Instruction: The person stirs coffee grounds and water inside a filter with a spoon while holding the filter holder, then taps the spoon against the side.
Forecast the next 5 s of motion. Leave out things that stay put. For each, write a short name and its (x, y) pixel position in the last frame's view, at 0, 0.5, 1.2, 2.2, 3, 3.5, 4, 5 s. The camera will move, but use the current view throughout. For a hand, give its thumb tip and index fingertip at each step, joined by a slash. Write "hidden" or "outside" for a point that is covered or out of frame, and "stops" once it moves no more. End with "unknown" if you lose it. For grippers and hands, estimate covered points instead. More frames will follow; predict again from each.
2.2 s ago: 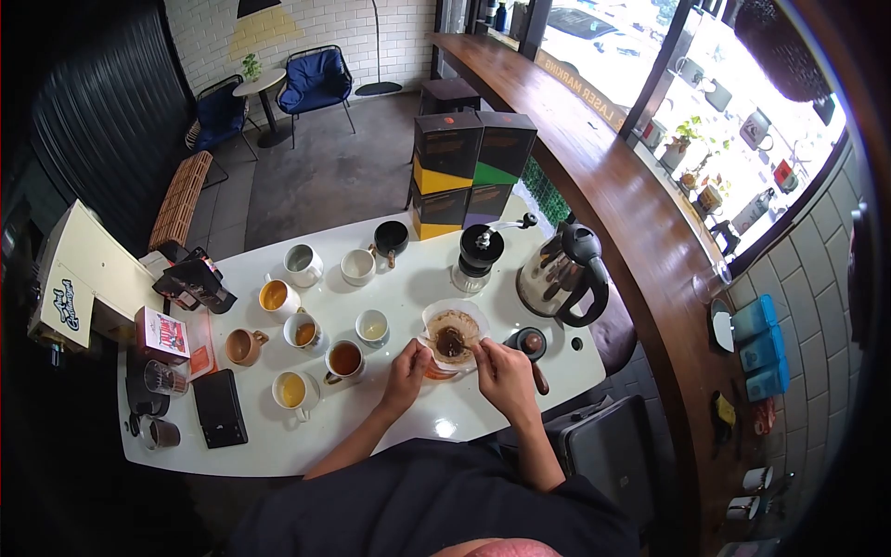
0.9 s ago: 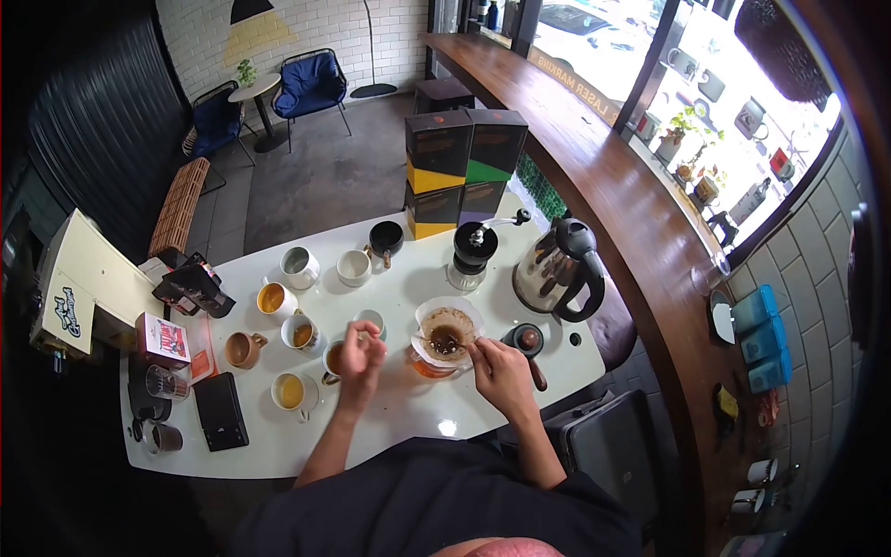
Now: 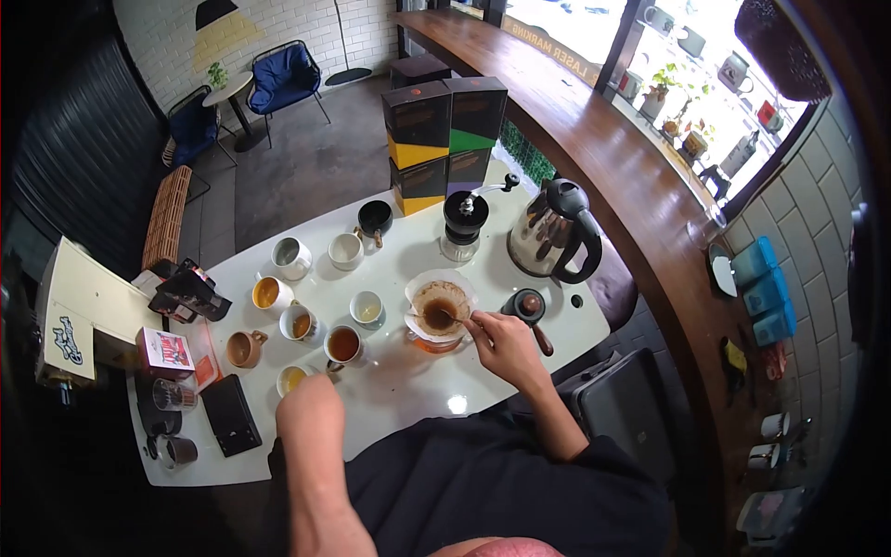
left hand: outside (445, 533)/outside (394, 350)/(382, 329) (419, 329)/(422, 336) (420, 331)/(424, 336) (418, 329)/(421, 342) (418, 328)/(427, 334) (417, 330)/(426, 329)

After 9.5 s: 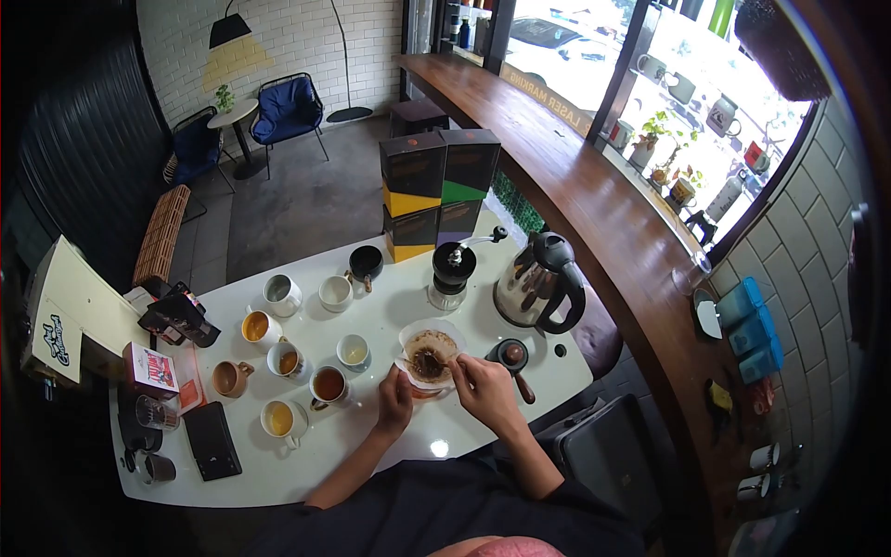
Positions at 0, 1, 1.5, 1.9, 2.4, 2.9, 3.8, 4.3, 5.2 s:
right hand: (451, 364)/(460, 372) (461, 360)/(463, 359) (454, 365)/(460, 366) (472, 345)/(474, 357) (480, 342)/(478, 357) (476, 342)/(474, 362) (474, 361)/(476, 365) (458, 366)/(460, 367) (460, 362)/(463, 367)

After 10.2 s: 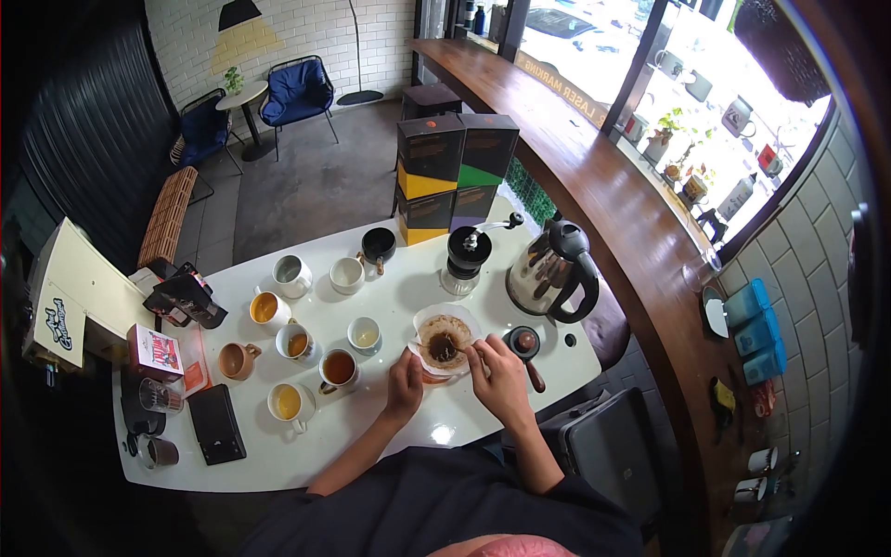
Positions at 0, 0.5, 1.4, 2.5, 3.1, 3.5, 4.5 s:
right hand: (469, 351)/(471, 350) (480, 339)/(476, 340) (461, 342)/(480, 336) (460, 345)/(474, 333) (460, 353)/(474, 340) (475, 351)/(486, 344) (459, 362)/(467, 356)

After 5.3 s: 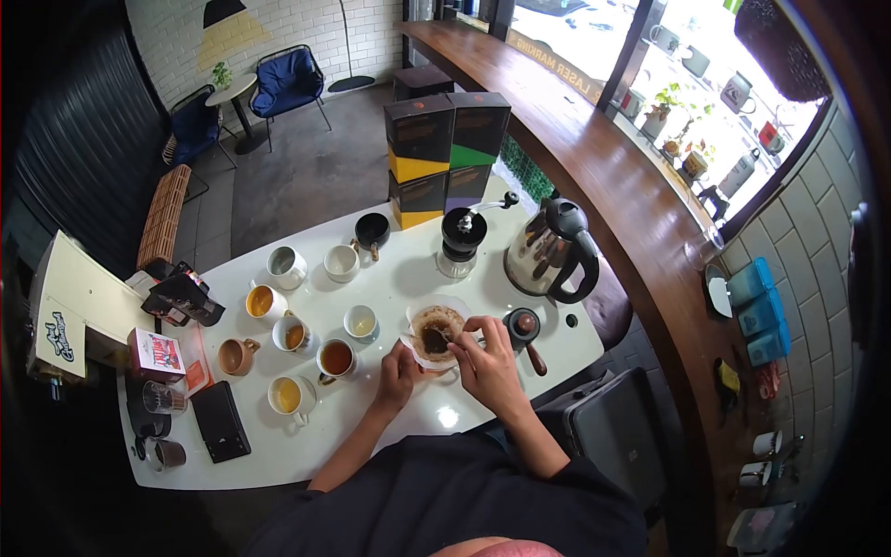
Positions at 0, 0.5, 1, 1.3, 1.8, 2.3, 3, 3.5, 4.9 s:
small metal spoon: (447, 341) (451, 339) (456, 335) (451, 334) (452, 335) (465, 333) (461, 328) (454, 330) (448, 350)
right hand: (455, 347)/(461, 342) (460, 343)/(465, 340) (468, 332)/(478, 329) (461, 335)/(467, 329) (463, 331)/(469, 329) (489, 316)/(486, 324) (482, 325)/(487, 328) (466, 330)/(471, 329) (456, 360)/(457, 350)

